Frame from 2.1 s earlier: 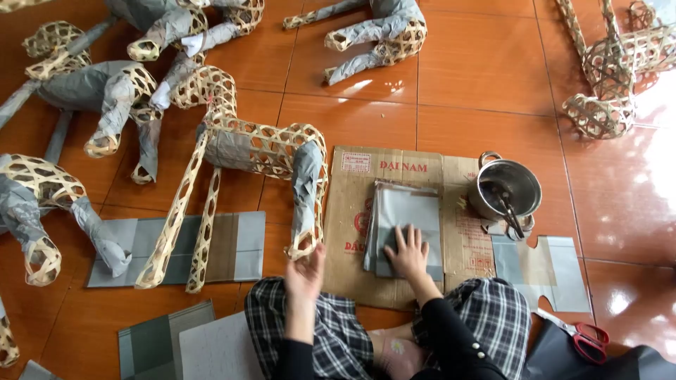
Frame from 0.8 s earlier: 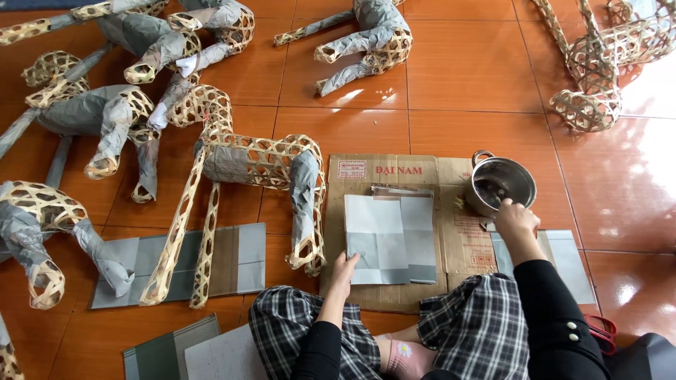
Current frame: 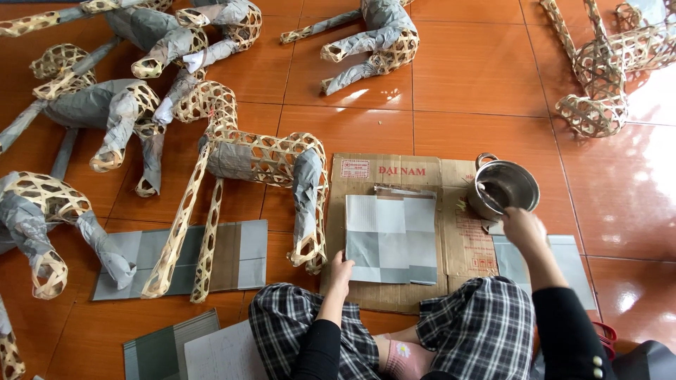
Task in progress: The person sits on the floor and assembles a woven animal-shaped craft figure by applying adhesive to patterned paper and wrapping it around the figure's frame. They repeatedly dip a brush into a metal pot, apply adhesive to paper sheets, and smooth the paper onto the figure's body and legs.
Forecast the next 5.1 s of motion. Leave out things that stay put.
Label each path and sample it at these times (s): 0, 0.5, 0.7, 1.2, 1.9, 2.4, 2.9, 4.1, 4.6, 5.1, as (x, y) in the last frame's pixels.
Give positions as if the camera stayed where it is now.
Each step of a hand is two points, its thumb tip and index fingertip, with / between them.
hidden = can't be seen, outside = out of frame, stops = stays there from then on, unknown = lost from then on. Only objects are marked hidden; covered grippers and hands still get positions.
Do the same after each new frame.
long dark glue brush: (495, 204) (490, 219) (482, 215) (372, 228) (366, 286) (397, 288) (395, 218) (488, 213) (393, 219) (391, 213)
grey checked paper sheet: (379, 239) (389, 237) (380, 232) (375, 230) (374, 230) (372, 231) (365, 234) (374, 224) (373, 228) (372, 230)
left hand: (355, 265)/(348, 249) (349, 257)/(345, 248) (350, 252)/(347, 244) (352, 253)/(349, 248) (348, 252)/(351, 256) (356, 256)/(354, 255) (352, 258)/(352, 256) (354, 253)/(339, 239) (354, 265)/(353, 247) (354, 267)/(351, 249)
right hand: (501, 216)/(502, 218) (496, 236)/(489, 236) (488, 233)/(479, 229) (400, 260)/(384, 235) (395, 333)/(380, 303) (418, 337)/(416, 309) (405, 255)/(409, 235) (494, 234)/(498, 225) (412, 257)/(406, 233) (410, 250)/(404, 226)

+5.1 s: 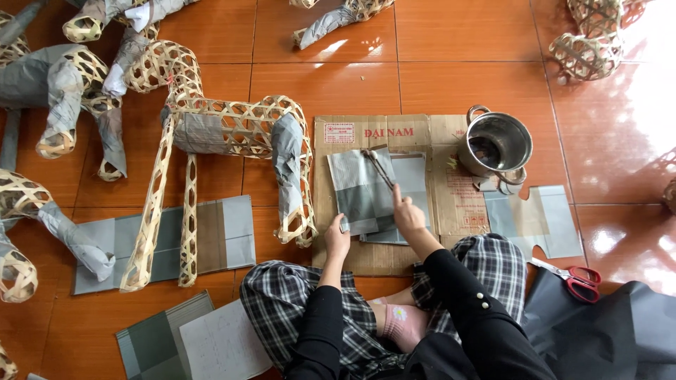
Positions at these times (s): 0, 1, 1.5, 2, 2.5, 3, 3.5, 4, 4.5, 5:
long dark glue brush: (381, 172) (384, 215) (395, 227) (366, 180) (407, 231) (364, 175) (407, 173) (492, 161) (506, 165) (506, 165)
grey checked paper sheet: (363, 191) (362, 185) (364, 187) (362, 185) (367, 183) (365, 185) (368, 185) (372, 181) (371, 186) (393, 215)
left hand: (347, 230)/(343, 212) (342, 226)/(335, 210) (343, 227)/(336, 210) (343, 227)/(335, 208) (342, 220)/(337, 208) (347, 221)/(335, 208) (347, 220)/(335, 208) (355, 215)/(353, 218) (371, 224)/(371, 223) (119, 290)/(95, 303)
right hand: (403, 208)/(396, 184) (418, 244)/(402, 220) (422, 263)/(413, 238) (389, 218)/(381, 193) (435, 255)/(418, 232) (377, 200)/(372, 184) (421, 195)/(420, 193) (516, 167)/(485, 163) (381, 216)/(378, 214) (433, 222)/(426, 216)

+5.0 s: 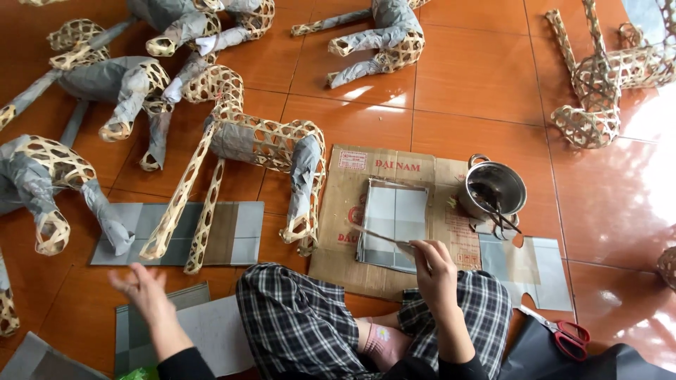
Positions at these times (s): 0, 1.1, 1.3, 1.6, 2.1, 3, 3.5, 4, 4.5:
woven bamboo horse frame: (258, 144) (309, 118) (316, 128) (319, 143) (310, 135) (311, 134) (319, 142) (311, 144) (304, 145)
grey checked paper sheet: (382, 237) (375, 282) (396, 305) (379, 272) (322, 200) (312, 193) (314, 205) (306, 208) (298, 199)
left hand: (131, 264)/(107, 272) (315, 159)/(323, 163) (359, 213)/(361, 211) (370, 244)/(378, 247) (294, 205)/(295, 208) (295, 176)/(287, 157) (293, 170)/(289, 154) (278, 186)/(271, 174) (284, 180)/(269, 179)
right hand: (417, 249)/(412, 243) (401, 292)/(400, 291) (411, 303)/(409, 302) (369, 222)/(372, 226) (286, 171)/(292, 168) (288, 193)/(285, 169) (297, 189)/(302, 186) (285, 188)/(290, 184) (292, 190)/(288, 187)

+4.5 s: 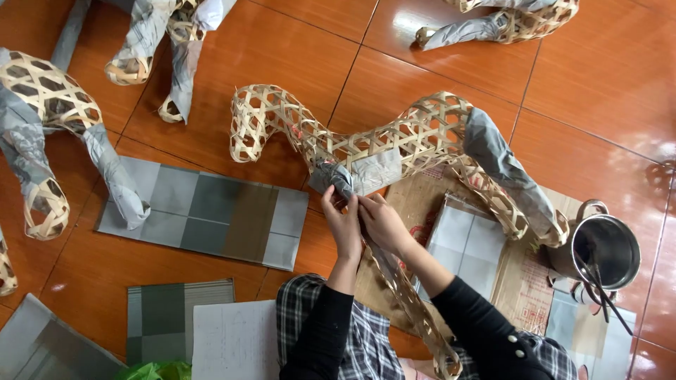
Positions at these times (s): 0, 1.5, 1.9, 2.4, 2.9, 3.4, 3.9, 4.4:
woven bamboo horse frame: (389, 151) (390, 151) (389, 152) (389, 160) (389, 156) (390, 154) (392, 160) (389, 166)
left hand: (353, 195)/(330, 185) (357, 189)/(335, 190) (355, 191)/(335, 192) (354, 214)/(360, 214) (353, 261)/(346, 264) (376, 202)/(374, 205) (357, 191)/(366, 206) (336, 207)/(358, 201)
right hand: (359, 209)/(353, 199) (387, 215)/(392, 201) (429, 196)/(389, 203) (363, 241)/(360, 208) (374, 246)/(380, 220) (373, 266)/(382, 254) (379, 278)/(383, 252) (457, 368)/(431, 313)

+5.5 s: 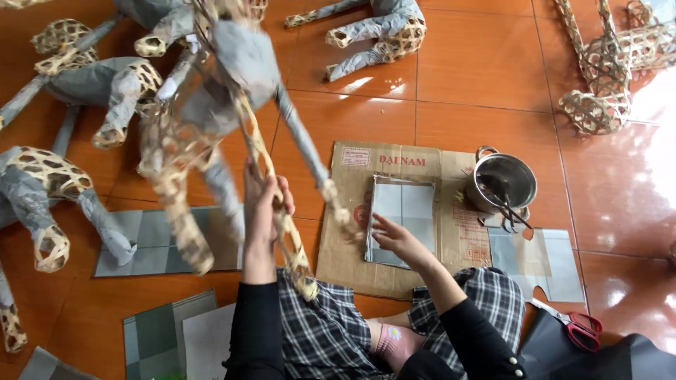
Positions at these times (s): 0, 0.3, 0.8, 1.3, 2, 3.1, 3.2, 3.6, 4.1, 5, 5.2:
woven bamboo horse frame: (206, 111) (222, 163) stops
long dark glue brush: (509, 210) (509, 210) (509, 210) (508, 194) (493, 188) (489, 215) (480, 210) (400, 225) (377, 236) (409, 273) (419, 226)
grey checked paper sheet: (402, 221) (402, 221) (399, 223) (401, 227) (394, 229) (384, 221) (385, 223) (395, 222) stops
left hand: (269, 175)/(252, 155) (280, 172)/(272, 168) (340, 240)/(339, 243) (374, 254)/(363, 247) (365, 245)/(360, 240) (346, 236)/(346, 235) (348, 238)/(348, 237) (363, 240)/(364, 241) (361, 230)/(364, 238) (368, 236)/(367, 236) (367, 237)/(365, 238)
right hand: (375, 236)/(372, 212) (391, 253)/(386, 248) (365, 263)/(363, 261) (499, 210)/(501, 208) (492, 202)/(495, 197) (492, 227)/(481, 225) (482, 230)/(473, 228) (418, 260)/(410, 234) (392, 275)/(387, 249) (414, 295)/(409, 290) (415, 248)/(410, 246)

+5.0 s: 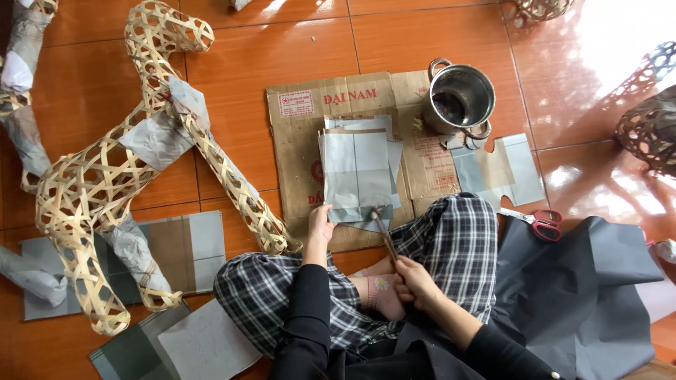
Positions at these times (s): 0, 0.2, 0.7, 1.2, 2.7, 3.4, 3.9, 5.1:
woven bamboo horse frame: (122, 158) (122, 158) (122, 158) (122, 158) (122, 158) (122, 158) (122, 158) (178, 159)
long dark glue brush: (386, 236) (385, 183) (332, 156) (389, 174) (382, 238) (401, 169) (466, 120) (442, 142)
grey checked paper sheet: (357, 175) (355, 177) (353, 177) (357, 184) (360, 176) (360, 174) (360, 174) (314, 226)
left hand: (334, 203)/(332, 203) (332, 204)/(330, 205) (330, 205)/(328, 204) (331, 208)/(330, 208) (333, 203)/(332, 203) (333, 200)/(336, 199) (341, 195)/(344, 199) (265, 187)/(263, 177)
right hand: (395, 257)/(389, 251) (386, 206)/(380, 204) (343, 178)/(337, 167) (401, 206)/(401, 187) (389, 258)/(387, 252) (403, 171)/(401, 177) (446, 130)/(449, 125) (283, 142)/(295, 148)

